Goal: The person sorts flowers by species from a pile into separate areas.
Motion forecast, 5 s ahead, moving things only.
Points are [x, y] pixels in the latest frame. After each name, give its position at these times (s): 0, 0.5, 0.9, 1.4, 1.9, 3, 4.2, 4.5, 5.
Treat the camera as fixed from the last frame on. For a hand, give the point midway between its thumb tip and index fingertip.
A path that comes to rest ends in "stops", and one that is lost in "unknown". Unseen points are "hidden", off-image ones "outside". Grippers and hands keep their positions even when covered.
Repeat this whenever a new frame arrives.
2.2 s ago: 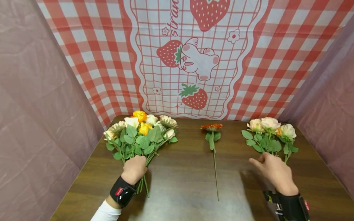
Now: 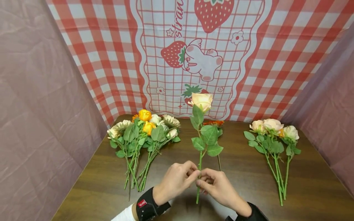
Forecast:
peach rose: [202, 141] [252, 127] [276, 142] [281, 146] [279, 145] stops
cream gerbera daisy: [159, 142] [159, 142] [159, 142] [159, 142] [159, 142] [164, 131] [221, 132] [229, 138] [222, 144]
left hand: [200, 170] [171, 149] [165, 150] [158, 151] [153, 156] [158, 153] [194, 172] [189, 168] [186, 166]
right hand: [199, 179] [247, 157] [276, 169] [285, 172] [276, 166] [227, 166] [219, 158] [231, 157] [225, 161]

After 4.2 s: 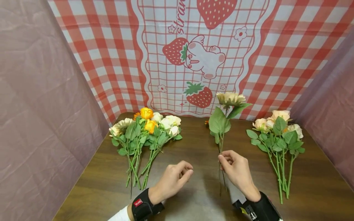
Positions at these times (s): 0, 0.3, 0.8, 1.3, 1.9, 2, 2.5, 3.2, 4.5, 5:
cream gerbera daisy: [224, 131] [232, 137] [224, 142] stops
white rose with tendril: [157, 145] [157, 145] [157, 145] [157, 145] [157, 145] [156, 144] [154, 137] [193, 137] [295, 141] [295, 145]
left hand: [196, 170] [191, 166] [188, 165] [178, 159] [154, 162] [153, 161] [153, 157] [190, 170] [186, 164] [183, 161]
right hand: [222, 157] [233, 155] [227, 160] [226, 159] [225, 156] [223, 157] [220, 160] [197, 168] [297, 153] unknown

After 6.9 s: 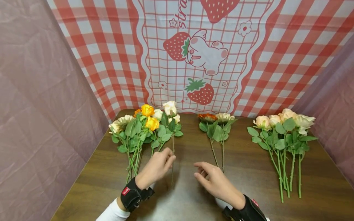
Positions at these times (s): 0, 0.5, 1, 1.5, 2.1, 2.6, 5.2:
small pale pink rose: [173, 135] [188, 147] [221, 128] [291, 121] [286, 134] [280, 137] [296, 140]
left hand: [177, 157] [194, 173] [188, 166] [188, 166] [188, 167] [187, 167] [182, 165]
right hand: [197, 169] [192, 173] [224, 150] [287, 141] [288, 149] [283, 158] [294, 161]

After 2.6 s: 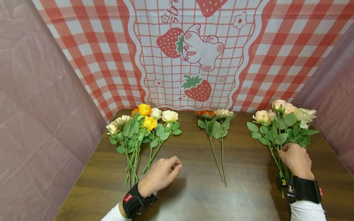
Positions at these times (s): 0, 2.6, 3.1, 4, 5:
small pale pink rose: [279, 133] [296, 135] stops
large cream-peach rose: [161, 142] [161, 142] [161, 142] [160, 137] [188, 124]
left hand: [185, 166] [180, 164] [153, 155] [157, 155] [192, 166]
right hand: [283, 153] [294, 156] [262, 140] [229, 152] [189, 178]

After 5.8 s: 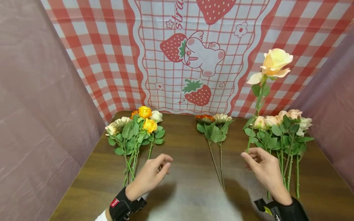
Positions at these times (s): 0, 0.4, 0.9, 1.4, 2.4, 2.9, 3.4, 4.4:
large cream-peach rose: [261, 99] [296, 136] [281, 143] [279, 146] stops
white rose: [152, 144] [152, 144] [152, 144] [152, 144] [153, 145] [169, 138] [183, 137] [230, 131]
left hand: [175, 163] [164, 165] [160, 166] [156, 165] [153, 169] [168, 169] [186, 177] [186, 180]
right hand: [246, 154] [290, 171] [288, 179] unknown

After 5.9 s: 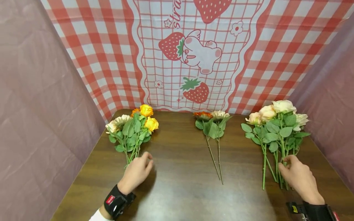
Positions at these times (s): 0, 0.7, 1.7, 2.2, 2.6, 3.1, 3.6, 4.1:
yellow rose: [140, 144] [141, 146] [139, 140] [141, 146] [141, 149] [138, 135] [161, 127] [195, 134]
left hand: [156, 159] [139, 160] [139, 155] [140, 156] [131, 160] [136, 151] [166, 150] [198, 164]
right hand: [282, 161] [219, 150] [216, 152] [213, 155] [212, 156] [211, 157] [201, 164] [194, 165]

